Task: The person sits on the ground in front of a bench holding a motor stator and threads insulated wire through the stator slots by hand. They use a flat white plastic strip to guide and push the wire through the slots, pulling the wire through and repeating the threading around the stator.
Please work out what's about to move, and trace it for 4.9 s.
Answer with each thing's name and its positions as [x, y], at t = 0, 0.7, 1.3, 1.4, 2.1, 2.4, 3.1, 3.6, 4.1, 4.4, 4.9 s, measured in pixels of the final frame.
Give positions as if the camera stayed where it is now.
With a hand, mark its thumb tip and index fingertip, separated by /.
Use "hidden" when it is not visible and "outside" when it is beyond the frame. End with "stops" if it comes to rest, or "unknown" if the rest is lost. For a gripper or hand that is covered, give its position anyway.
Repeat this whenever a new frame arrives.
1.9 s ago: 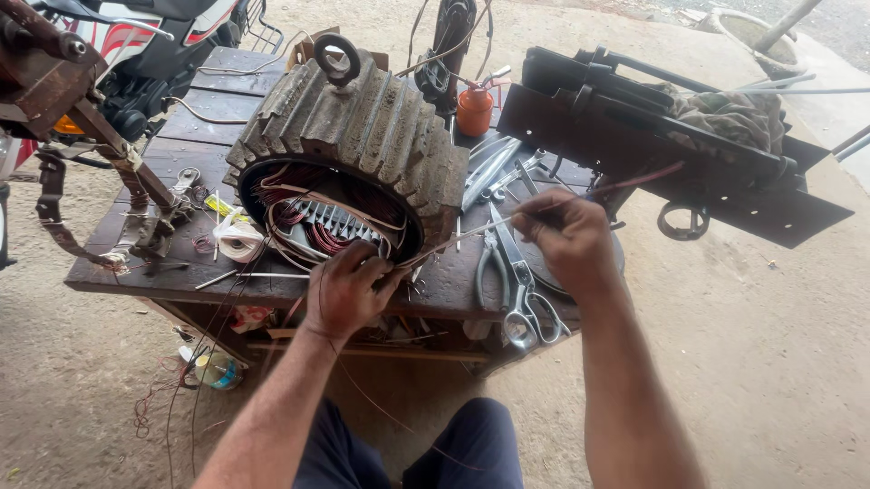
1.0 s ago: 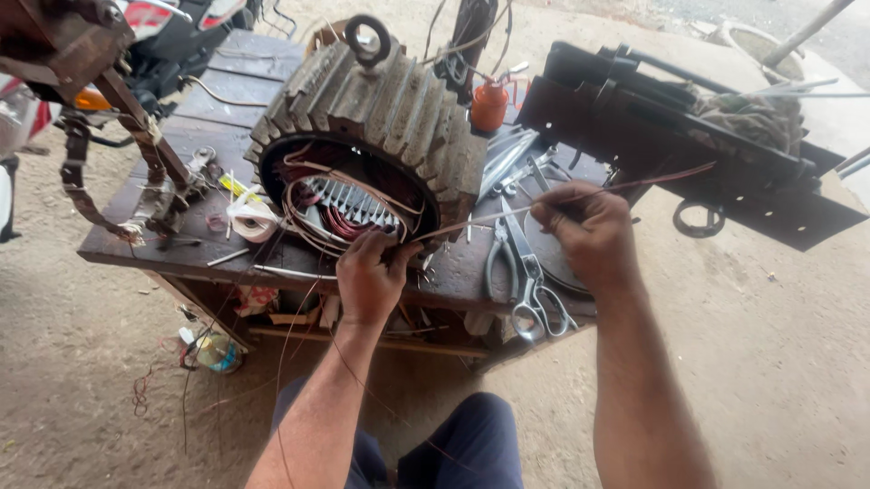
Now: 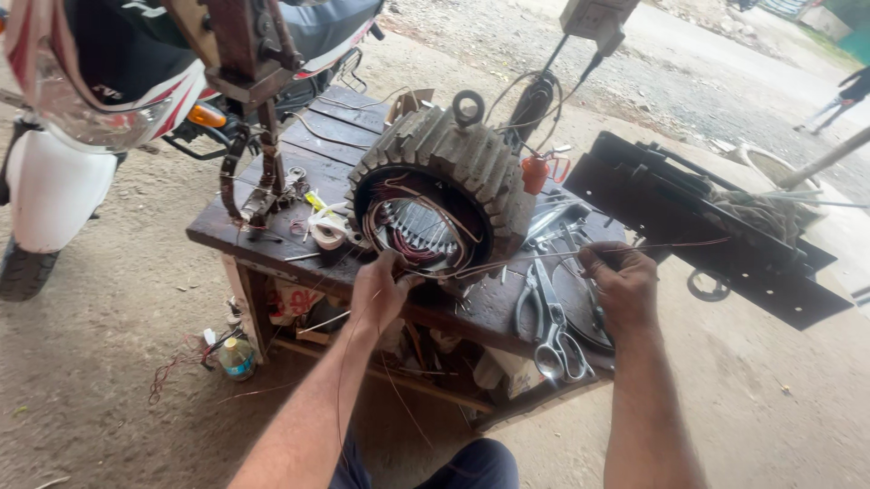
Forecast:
large silver scissors: [555, 319] [555, 319] [555, 319] [555, 319] [555, 319] [557, 330] [562, 384] [534, 385] [538, 379] [539, 378] [550, 358]
white insulating sleeve tube: [329, 321] [409, 369] [488, 417] [490, 420] [473, 292] [486, 307] [476, 324] [478, 331] [483, 329] [476, 326] [465, 365]
long white-sleeved copper lead wire: [523, 259] [537, 290] [549, 261] stops
left hand: [423, 274]/[406, 260] [480, 367]/[471, 371] [454, 309]/[484, 340] [455, 312]/[485, 342] [468, 307]/[456, 309] [472, 326]/[468, 336] [454, 362]/[460, 354] [448, 369]/[454, 363] [447, 371]/[456, 365] [432, 361]/[439, 357] [424, 384]/[432, 381]
right hand: [583, 254]/[584, 251] [575, 295]/[579, 286] [486, 441]/[471, 426] [489, 453]/[477, 450] [541, 307]/[554, 294] [551, 376]/[559, 368] [562, 406]/[553, 424] [539, 412]/[543, 430] [537, 414]/[551, 424] [538, 414]/[549, 421] [544, 393]/[549, 411]

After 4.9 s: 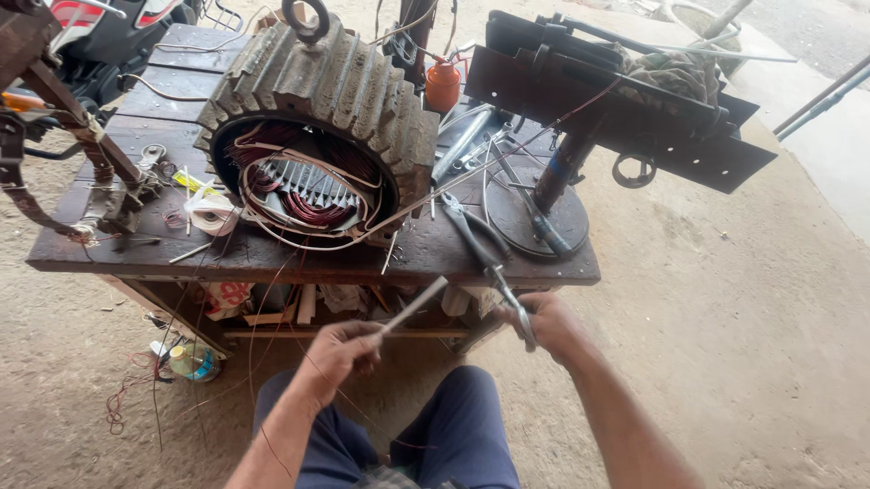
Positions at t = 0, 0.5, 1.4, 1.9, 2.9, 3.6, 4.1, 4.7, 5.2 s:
large silver scissors: [495, 276] [481, 213] stops
white insulating sleeve tube: [412, 307] [428, 320] hidden hidden [750, 429] [731, 399] [692, 376] [709, 383] [628, 344]
long white-sleeved copper lead wire: [459, 179] [459, 179] [419, 197] [410, 262] [399, 280] [398, 277] [395, 277] [392, 276] [386, 283]
left hand: [375, 338]/[384, 332] [423, 324]/[431, 321] [478, 135]/[496, 134] [534, 255]/[548, 259] [533, 319]/[540, 322] [528, 319]/[536, 324] [523, 321]/[529, 327] [522, 318]/[530, 326] [526, 336]/[523, 353]
right hand: [496, 311]/[506, 327] [448, 318]/[441, 300] unknown

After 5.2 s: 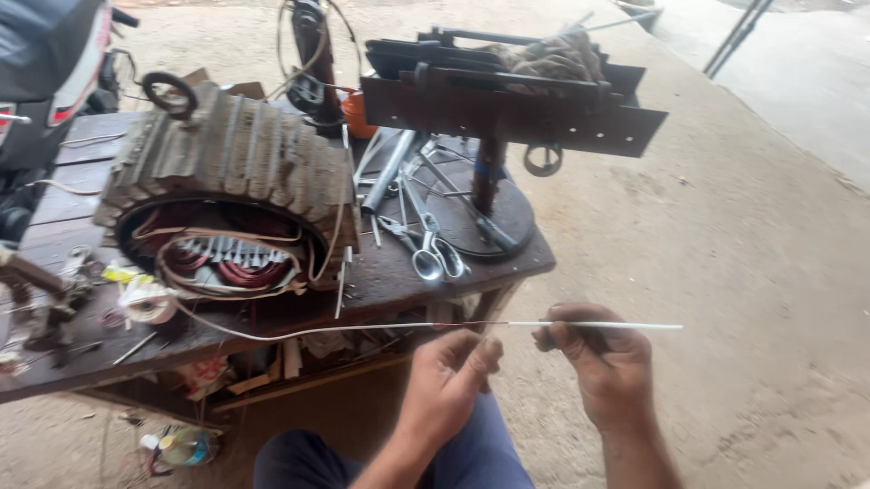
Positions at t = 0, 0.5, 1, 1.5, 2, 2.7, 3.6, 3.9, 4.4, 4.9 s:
white insulating sleeve tube: [595, 325] [585, 299] [599, 306] [597, 315] [585, 311] [556, 286] [563, 285] [553, 280] [538, 259] [525, 245]
long white-sleeved copper lead wire: [340, 329] [369, 313] [326, 316] [327, 312] [332, 310] [316, 316] [311, 312] [317, 315] [308, 311] [308, 315]
shorter white-sleeved copper lead wire: [340, 215] [344, 143] [365, 279] [364, 279] [364, 277] [355, 271] [346, 272] stops
left hand: [495, 344]/[498, 360] [369, 172]/[376, 136] [473, 295]/[474, 286] [480, 296]/[478, 292] [482, 297]/[476, 296] [466, 309]/[463, 263] [468, 279]/[462, 278] [467, 293]/[462, 283] [439, 283]/[444, 272] [438, 275]/[442, 266]
right hand: [557, 331]/[555, 315] [542, 302]/[538, 289] [551, 303]/[548, 292] [549, 312]/[546, 300] [539, 313]/[538, 301] [505, 296]/[503, 284] [511, 287]/[506, 274] [502, 287]/[497, 273] [486, 267]/[483, 262] [469, 261]/[467, 258]

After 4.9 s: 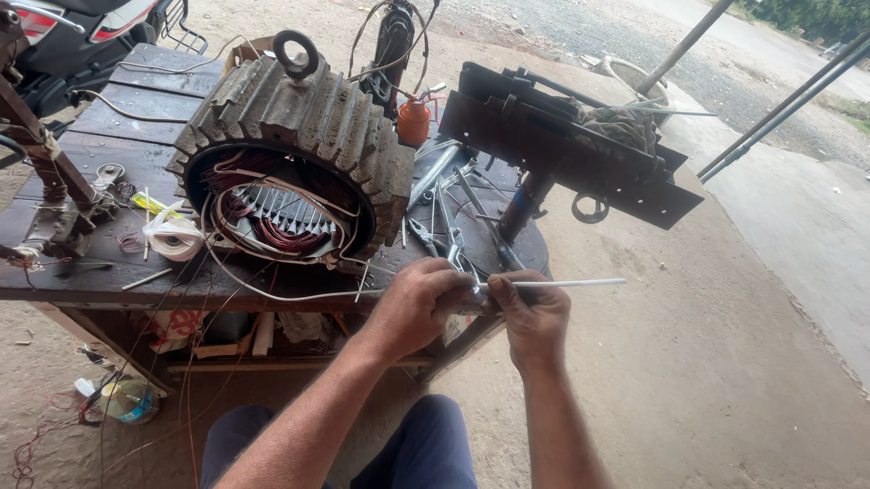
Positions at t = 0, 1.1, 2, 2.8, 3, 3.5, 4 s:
white insulating sleeve tube: [552, 284] [538, 269] [529, 295] [518, 310] [478, 301] [470, 302] [463, 305]
left hand: [466, 290]/[471, 282] [451, 282]/[457, 280] [459, 280]/[456, 284] [460, 293]/[457, 291] [458, 295]/[455, 292] [457, 299]/[453, 295] [455, 305]/[454, 300]
right hand: [497, 285]/[494, 282] [486, 274]/[488, 273] [488, 291]/[490, 280] [483, 304]/[486, 295] [480, 304]/[480, 296] [472, 307]/[479, 306] [473, 310]/[473, 315]

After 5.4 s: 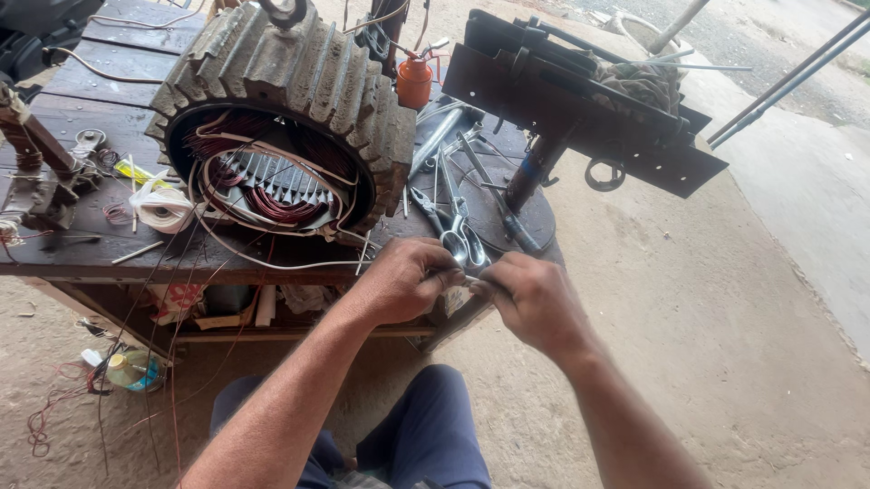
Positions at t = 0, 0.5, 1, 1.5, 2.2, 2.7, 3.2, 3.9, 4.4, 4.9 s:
white insulating sleeve tube: [473, 280] [468, 274] [457, 276] [465, 270] [457, 280] [457, 280] [450, 286] stops
long white-sleeved copper lead wire: [330, 264] [316, 272] [323, 266] [321, 266] [320, 273] stops
shorter white-sleeved copper lead wire: [372, 244] [352, 234] [359, 239] stops
left hand: [458, 275]/[458, 274] [427, 276]/[443, 257] [436, 273]/[440, 270] [453, 275]/[446, 269] [449, 282]/[442, 276] [447, 283]/[447, 276] [442, 289]/[443, 282] [440, 291]/[442, 287] [420, 283]/[429, 276] [426, 288]/[430, 285]
right hand: [474, 285]/[480, 282] [475, 284]/[488, 279] [476, 282]/[475, 287] [473, 274]/[477, 268] [463, 288]/[466, 288] [462, 286]/[466, 283] [456, 288]/[457, 290] [456, 294]/[457, 305] [458, 286]/[464, 280] [450, 292]/[457, 298]

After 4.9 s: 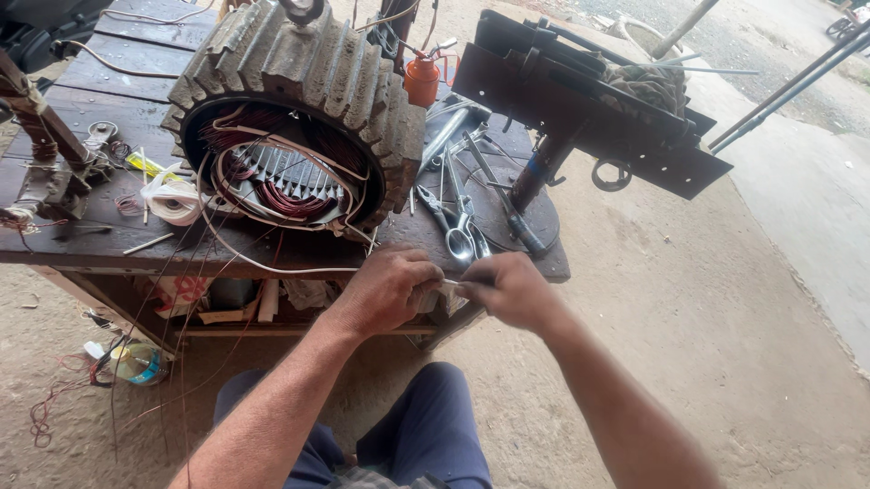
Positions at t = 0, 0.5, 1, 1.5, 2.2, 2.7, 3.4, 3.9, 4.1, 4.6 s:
white insulating sleeve tube: [453, 283] [446, 278] [452, 283] [448, 278] [460, 273] [450, 272] [440, 271] [436, 266] [443, 263] [449, 270]
long white-sleeved copper lead wire: [326, 269] [320, 267] [323, 268] [307, 267] [319, 263] [322, 261] [324, 262] [322, 261] [308, 263] [316, 262]
shorter white-sleeved copper lead wire: [368, 240] [361, 237] [367, 239] [340, 230] [354, 232] stops
left hand: [433, 284]/[437, 281] [430, 281]/[437, 275] [431, 284]/[434, 280] [409, 278]/[413, 265] [418, 268]/[423, 265] [422, 268]/[426, 265] [422, 269]/[425, 268] [423, 268]/[424, 263] [406, 268]/[407, 258] [410, 264]/[415, 260]
right hand: [456, 288]/[463, 294] [453, 284]/[464, 283] [464, 291]/[471, 288] [470, 289]/[478, 288] [486, 283]/[494, 281] [466, 283]/[470, 276] [453, 277]/[459, 275] [446, 274]/[451, 268] [469, 271]/[476, 271] [477, 277]/[482, 274]

